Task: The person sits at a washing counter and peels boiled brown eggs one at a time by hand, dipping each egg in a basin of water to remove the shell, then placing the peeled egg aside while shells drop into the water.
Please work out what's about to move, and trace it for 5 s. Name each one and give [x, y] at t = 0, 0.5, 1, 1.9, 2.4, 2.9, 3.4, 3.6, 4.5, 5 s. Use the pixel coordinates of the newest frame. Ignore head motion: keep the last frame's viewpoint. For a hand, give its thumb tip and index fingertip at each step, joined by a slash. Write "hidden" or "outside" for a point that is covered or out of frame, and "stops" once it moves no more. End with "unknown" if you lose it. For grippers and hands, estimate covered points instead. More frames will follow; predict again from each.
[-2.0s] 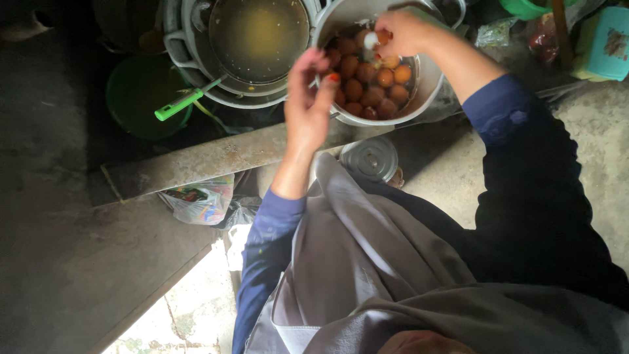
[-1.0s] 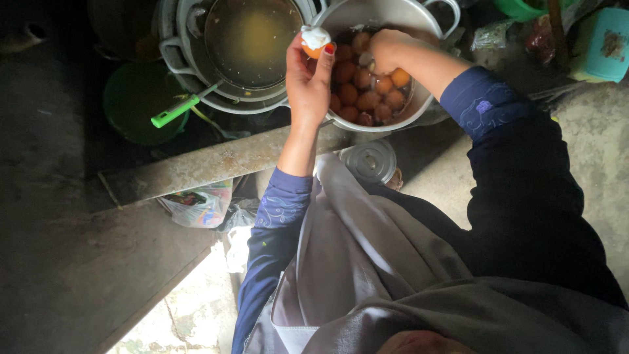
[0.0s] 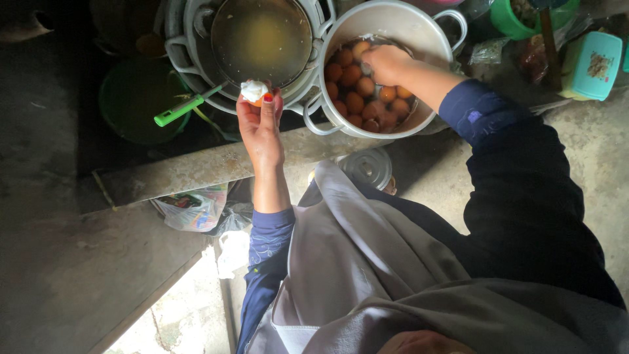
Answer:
boiled brown egg with burst white top: [255, 93] [250, 96] [243, 105] [238, 114] [233, 118] [338, 89] [361, 68] [356, 69] [354, 71] [368, 110]
cracked brown egg with white streak: hidden [392, 72] [392, 72] [395, 83] [397, 89] [392, 78] [394, 57] [386, 61] [380, 56] [358, 54]
left hand: [266, 99]/[253, 83] [260, 104]/[248, 88] [252, 113]/[242, 100] [249, 120]/[240, 109] [243, 123]/[235, 112] [341, 101]/[332, 72] [352, 77]/[337, 59] [345, 71]/[329, 60] [346, 69]/[331, 61] [364, 66]/[352, 52]
right hand: [375, 75]/[367, 66] [395, 47]/[384, 34] [405, 32]/[397, 25] [381, 97]/[391, 83] [388, 97]/[384, 91] [397, 75]/[378, 61] [398, 46]/[390, 37] [385, 51]/[377, 41] [380, 47]/[372, 32] [365, 49]/[358, 30]

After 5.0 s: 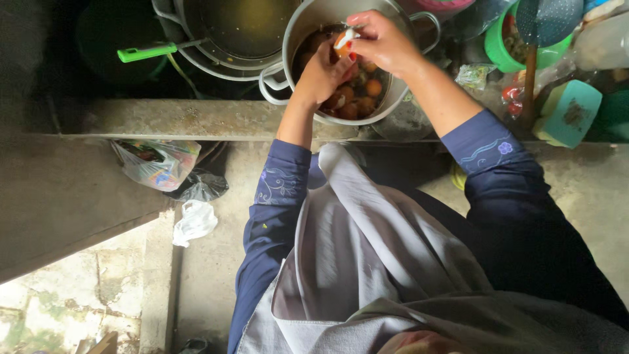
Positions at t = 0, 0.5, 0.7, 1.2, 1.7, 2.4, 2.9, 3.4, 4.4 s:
boiled brown egg with burst white top: [341, 96] [341, 96] [341, 96] [341, 96] [341, 96] [341, 96] [341, 96] [349, 82] [367, 52]
cracked brown egg with white streak: [345, 44] [340, 44] [344, 48] [325, 54] [296, 69] [308, 73] [315, 72] [314, 68] [334, 107]
left hand: [349, 59]/[343, 43] [352, 55]/[327, 26] [356, 62]/[333, 32] [335, 65]/[315, 38] [308, 82]/[286, 54] [321, 86]/[296, 61] [327, 86]/[302, 60] [327, 82]/[302, 56] [335, 97]/[328, 92]
right hand: [356, 44]/[353, 24] [390, 95]/[380, 83] [364, 84]/[370, 71] [401, 62]/[400, 55] [393, 45]/[392, 45] [384, 112]/[386, 112] [373, 130]/[377, 124] [367, 137]/[370, 131] [361, 78]/[362, 49]

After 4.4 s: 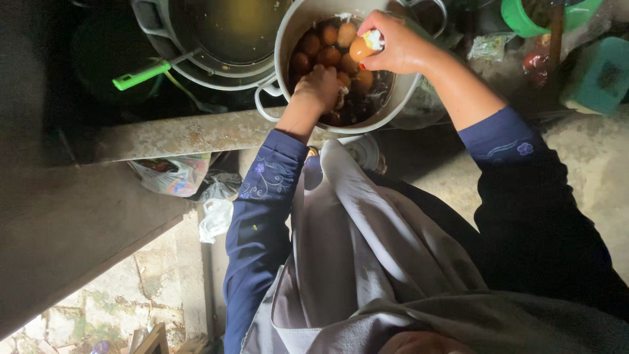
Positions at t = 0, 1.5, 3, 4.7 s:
boiled brown egg with burst white top: [367, 45] [330, 33] [327, 32] [320, 28]
left hand: [339, 86]/[331, 80] [346, 39]/[337, 23] [342, 38]/[333, 23] [328, 38]/[323, 23]
right hand: [364, 65]/[362, 33] [358, 81]/[348, 68] [378, 96]/[374, 92] [381, 12]/outside

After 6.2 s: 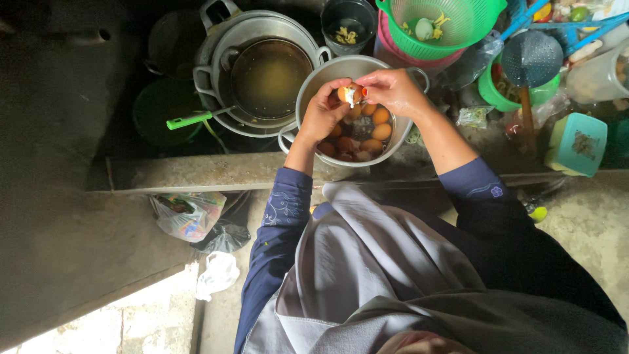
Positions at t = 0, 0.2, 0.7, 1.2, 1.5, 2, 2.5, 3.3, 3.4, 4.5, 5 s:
right hand: [365, 90]/[358, 82] [368, 93]/[359, 83] [366, 103]/[361, 88] [365, 100]/[362, 86] [363, 99]/[360, 84] [361, 99]/[357, 85] [363, 96]/[356, 82] [367, 88]/[362, 87] stops

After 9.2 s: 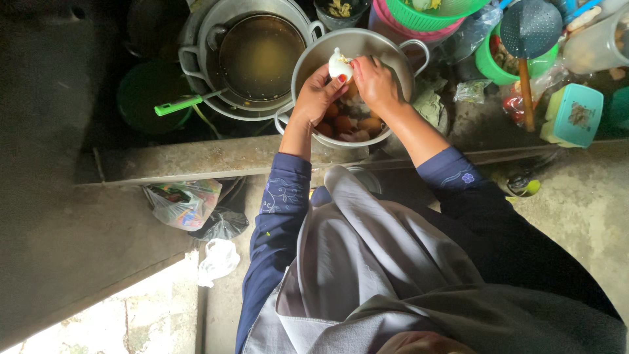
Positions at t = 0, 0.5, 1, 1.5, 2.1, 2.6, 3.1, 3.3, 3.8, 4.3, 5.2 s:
boiled brown egg with burst white top: [340, 67] [341, 63] [341, 63] [331, 59] [337, 59] [338, 58] [333, 58] [330, 57] [331, 57] [335, 59] [354, 63]
left hand: [342, 77]/[344, 60] [342, 75]/[341, 59] [338, 74]/[340, 57] [331, 69]/[329, 50] [338, 66]/[335, 47] [339, 66]/[336, 48] [337, 68]/[330, 49] [337, 68]/[327, 50] [334, 66]/[327, 47] [335, 69]/[331, 48] [352, 80]/[334, 47]
right hand: [354, 65]/[356, 61] [351, 65]/[353, 62] [365, 62]/[363, 60] [355, 75]/[355, 75] [343, 92]/[341, 81] [338, 72]/[341, 64] outside [348, 53]/[345, 48] [352, 61]/[345, 52] [347, 52]/[344, 56] [354, 70]/[358, 60]

